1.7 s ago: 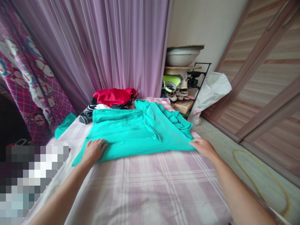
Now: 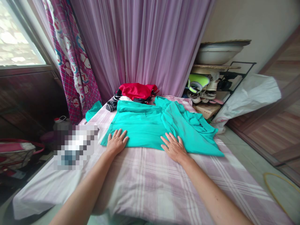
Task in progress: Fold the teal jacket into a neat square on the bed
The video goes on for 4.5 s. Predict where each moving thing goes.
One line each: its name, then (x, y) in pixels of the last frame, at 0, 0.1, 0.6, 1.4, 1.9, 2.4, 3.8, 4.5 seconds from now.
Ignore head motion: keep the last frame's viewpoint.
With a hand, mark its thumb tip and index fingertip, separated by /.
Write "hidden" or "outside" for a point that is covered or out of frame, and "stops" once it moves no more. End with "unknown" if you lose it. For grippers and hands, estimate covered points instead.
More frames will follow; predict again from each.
left hand: (127, 138)/(127, 131) (125, 137)/(123, 130) (131, 136)/(128, 130) (147, 141)/(145, 134) (146, 141)/(145, 133) (124, 135)/(120, 129) (155, 116)/(152, 116) (168, 122)/(170, 121)
right hand: (162, 145)/(160, 138) (162, 145)/(161, 138) (153, 151)/(150, 143) (188, 142)/(188, 135) (176, 139)/(176, 134) (176, 140)/(176, 135) (193, 139)/(192, 137) (194, 139)/(191, 137)

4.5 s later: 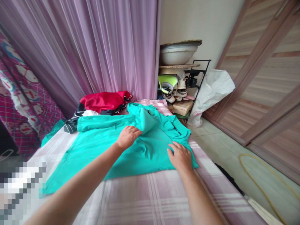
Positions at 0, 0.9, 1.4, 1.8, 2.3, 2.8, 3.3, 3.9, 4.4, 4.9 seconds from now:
left hand: (139, 135)/(142, 133) (131, 123)/(134, 119) (126, 101)/(125, 102) (135, 132)/(136, 129) (142, 154)/(142, 143) (118, 173)/(119, 159) (93, 167)/(93, 158) (87, 168)/(85, 159) (109, 167)/(110, 157) (83, 166)/(81, 157)
right hand: (170, 148)/(168, 145) (170, 148)/(168, 145) (170, 149)/(169, 144) (170, 149)/(169, 143) (169, 149)/(169, 143) (146, 159)/(143, 151) (157, 156)/(157, 147) (151, 158)/(152, 147) (169, 155)/(168, 147) (168, 153)/(169, 147)

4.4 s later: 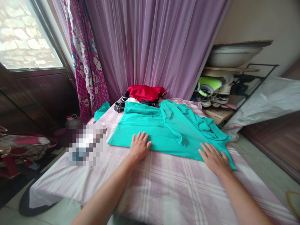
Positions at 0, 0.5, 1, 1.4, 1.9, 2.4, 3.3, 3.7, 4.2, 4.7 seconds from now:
left hand: (150, 142)/(148, 135) (129, 135)/(126, 129) (129, 136)/(126, 129) (129, 135)/(125, 129) (128, 135)/(125, 129) (149, 118)/(146, 119) (170, 106)/(170, 110) (146, 102)/(147, 106) (125, 135)/(129, 134) (122, 140)/(126, 138)
right hand: (200, 150)/(200, 144) (200, 149)/(200, 145) (197, 145)/(196, 141) (214, 147)/(213, 145) (215, 140)/(213, 138) (210, 143)/(208, 141) (207, 145)/(206, 144) (210, 150)/(206, 146) (217, 152)/(211, 151) (219, 157)/(209, 155)

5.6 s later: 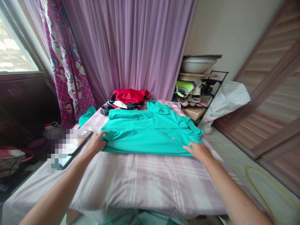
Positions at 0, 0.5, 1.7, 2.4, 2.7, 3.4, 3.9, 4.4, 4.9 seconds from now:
left hand: (105, 141)/(106, 133) (131, 138)/(130, 132) (132, 139)/(130, 132) (153, 137)/(152, 131) (143, 136)/(141, 130) (131, 139)/(128, 133) (130, 139)/(128, 133) (119, 140)/(118, 134) (114, 137)/(115, 133)
right hand: (185, 146)/(188, 149) (145, 136)/(144, 130) (156, 141)/(154, 133) (155, 144)/(154, 137) (156, 145)/(155, 138) (146, 140)/(145, 134) (159, 142)/(158, 136) stops

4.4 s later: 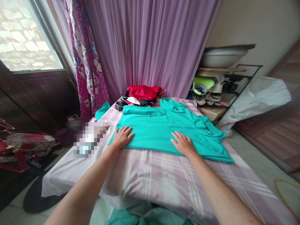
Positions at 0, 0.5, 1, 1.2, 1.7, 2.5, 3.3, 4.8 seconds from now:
left hand: (133, 134)/(132, 128) (128, 131)/(128, 127) (128, 132)/(128, 128) (129, 132)/(129, 128) (129, 132)/(129, 129) (130, 127)/(129, 131) (120, 128)/(117, 125) (117, 126)/(118, 122)

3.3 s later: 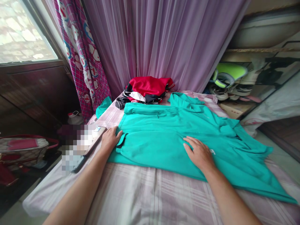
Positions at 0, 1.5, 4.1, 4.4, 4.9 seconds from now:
teal jacket: (177, 139) (177, 138) (163, 140) (166, 141) (174, 145)
left hand: (121, 131)/(117, 127) (117, 130)/(118, 124) (130, 102)/(130, 100) (129, 104)/(129, 105) (123, 126)/(124, 127)
right hand: (185, 144)/(182, 139) (184, 144)/(181, 139) (185, 106)/(185, 105) (190, 105)/(190, 105) (203, 133)/(205, 135)

